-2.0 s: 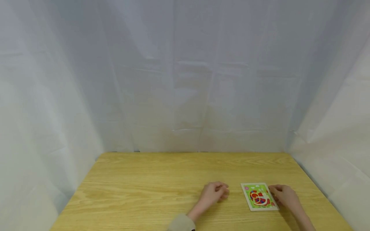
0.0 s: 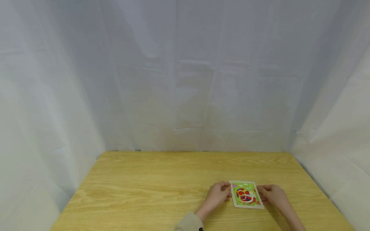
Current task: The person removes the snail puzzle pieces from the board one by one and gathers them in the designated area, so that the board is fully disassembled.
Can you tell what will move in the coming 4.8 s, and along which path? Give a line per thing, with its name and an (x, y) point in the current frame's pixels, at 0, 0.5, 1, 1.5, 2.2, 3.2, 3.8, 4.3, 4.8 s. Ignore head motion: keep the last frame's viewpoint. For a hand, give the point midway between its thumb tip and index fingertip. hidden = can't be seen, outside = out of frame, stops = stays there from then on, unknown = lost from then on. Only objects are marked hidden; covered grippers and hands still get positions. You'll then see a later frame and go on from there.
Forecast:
wooden snail puzzle board: (247, 194) (243, 194) (238, 194) (233, 195) (229, 195) (221, 195) (215, 195) (210, 195) (206, 196)
left hand: (225, 184) (221, 185) (216, 184) (212, 185) (208, 185) (199, 184) (194, 185) (190, 185) (185, 185)
right hand: (251, 185) (248, 186) (243, 187) (239, 187) (234, 187) (227, 186) (221, 186) (217, 187) (212, 187)

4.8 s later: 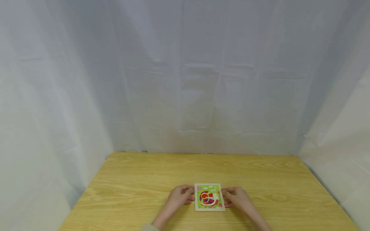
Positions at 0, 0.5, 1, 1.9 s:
left hand: (188, 186) (185, 186) (183, 186) (184, 177)
right hand: (216, 189) (213, 189) (214, 189) (210, 199)

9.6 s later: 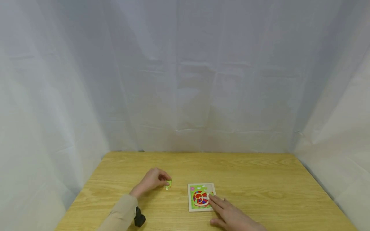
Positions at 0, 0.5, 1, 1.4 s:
left hand: (166, 179) (165, 173) (171, 170) (178, 171)

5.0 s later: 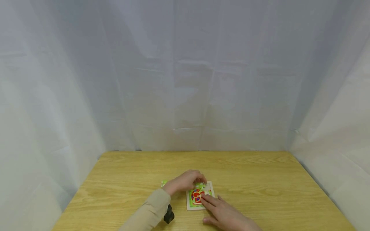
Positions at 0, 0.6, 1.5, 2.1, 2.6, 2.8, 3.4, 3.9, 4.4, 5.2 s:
green puzzle piece with red tab: (199, 187) (200, 186) (192, 183) (178, 183) (162, 182) (157, 183) (152, 184) stops
left hand: (195, 182) (195, 181) (187, 176) (174, 176) (159, 175) (154, 175) (149, 180) (148, 181) (147, 179) (157, 171)

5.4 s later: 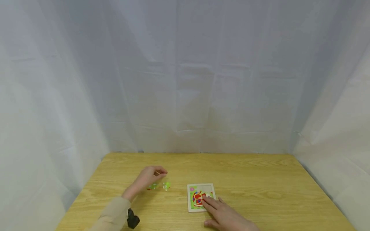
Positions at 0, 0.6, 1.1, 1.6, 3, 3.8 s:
left hand: (163, 172) (181, 173) (192, 180) (193, 184) (191, 182) (185, 181)

